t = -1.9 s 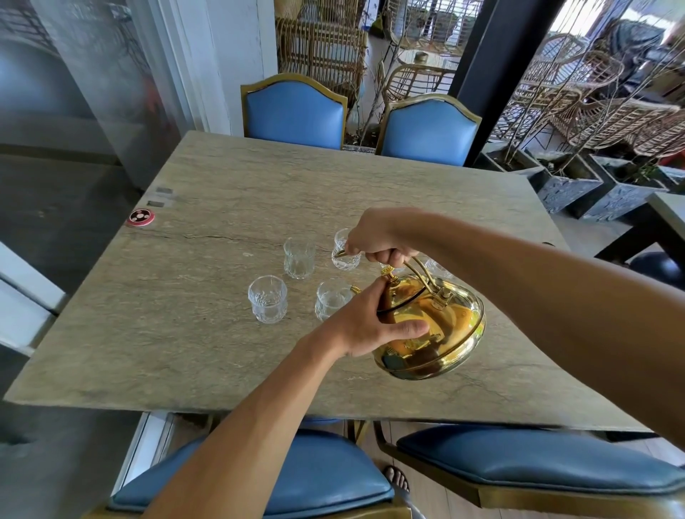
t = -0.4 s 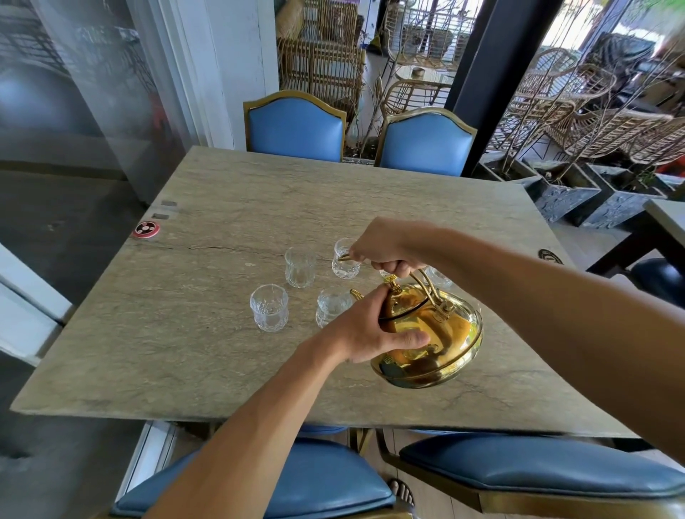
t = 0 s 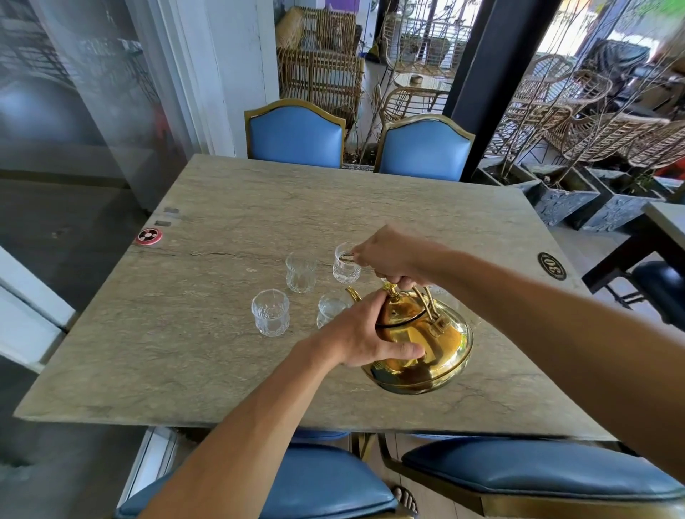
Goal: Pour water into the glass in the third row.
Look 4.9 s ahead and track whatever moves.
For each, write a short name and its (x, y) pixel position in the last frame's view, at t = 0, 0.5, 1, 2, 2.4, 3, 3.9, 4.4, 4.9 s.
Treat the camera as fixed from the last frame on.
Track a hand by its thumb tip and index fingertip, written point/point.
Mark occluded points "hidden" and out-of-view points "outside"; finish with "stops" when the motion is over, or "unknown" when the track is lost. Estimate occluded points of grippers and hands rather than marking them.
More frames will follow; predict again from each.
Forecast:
gold metal teapot: (418, 340) (390, 338) (363, 331) (347, 315) (348, 312) stops
left hand: (425, 355)/(407, 293) (393, 355)/(376, 289) (366, 342)/(348, 294) (343, 318)/(331, 289) (344, 314)/(330, 289) stops
right hand: (365, 256)/(364, 261) (328, 260)/(327, 263) (292, 263)/(293, 265) (270, 257)/(277, 262) stops

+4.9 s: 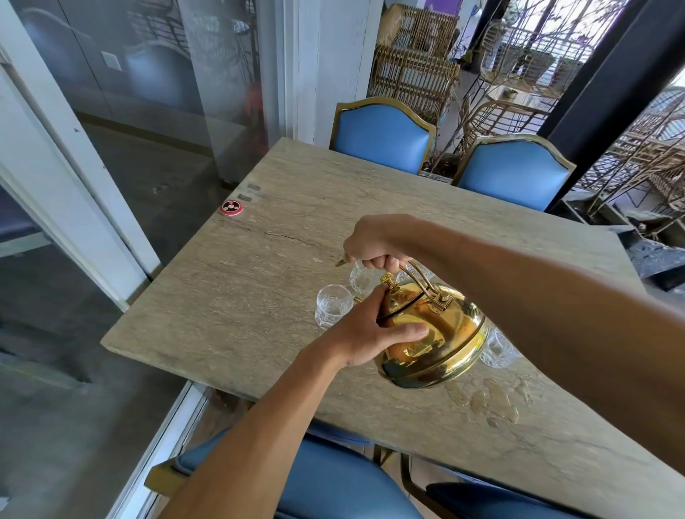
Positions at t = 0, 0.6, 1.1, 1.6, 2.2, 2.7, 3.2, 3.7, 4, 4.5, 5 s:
gold metal teapot: (432, 333) (430, 337) (439, 332) (451, 309) (461, 286) (460, 277) (458, 270) (457, 267) stops
left hand: (427, 331)/(410, 305) (428, 340)/(411, 305) (445, 344)/(430, 284) (430, 377)/(427, 252) (446, 342)/(437, 240) (447, 327)/(430, 235) (444, 319)/(426, 233) (438, 316)/(427, 236) (440, 315)/(432, 232) (441, 312)/(422, 230) (446, 310)/(430, 231)
right hand: (356, 255)/(365, 260) (357, 255)/(366, 262) (392, 238)/(388, 238) (413, 222)/(401, 209) (406, 212)/(409, 213) (397, 212)/(402, 217) (390, 215)/(394, 220) (390, 213)/(399, 214) (388, 213)/(396, 215) (387, 212)/(395, 212) (387, 213)/(400, 210)

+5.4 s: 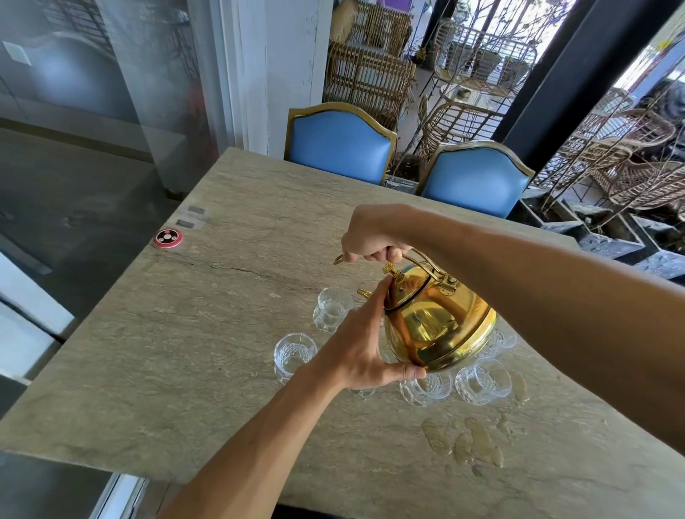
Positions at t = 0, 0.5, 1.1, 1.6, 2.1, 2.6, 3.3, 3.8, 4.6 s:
gold metal teapot: (438, 317) (438, 316) (438, 316) (439, 316) (436, 322) (439, 330) (641, 400) outside (665, 465)
left hand: (429, 375)/(401, 278) (432, 371)/(396, 275) (432, 371)/(399, 273) (431, 374)/(400, 274) (418, 379)/(400, 278) (456, 357)/(424, 276) (654, 413)/(613, 330) outside/(665, 403) (627, 469)/(626, 409)
right hand: (352, 256)/(364, 257) (352, 256)/(361, 257) (351, 256)/(363, 256) (351, 255)/(363, 256) (357, 256)/(368, 258) (403, 238)/(405, 247) (643, 289)/(657, 314) outside (684, 418)/outside

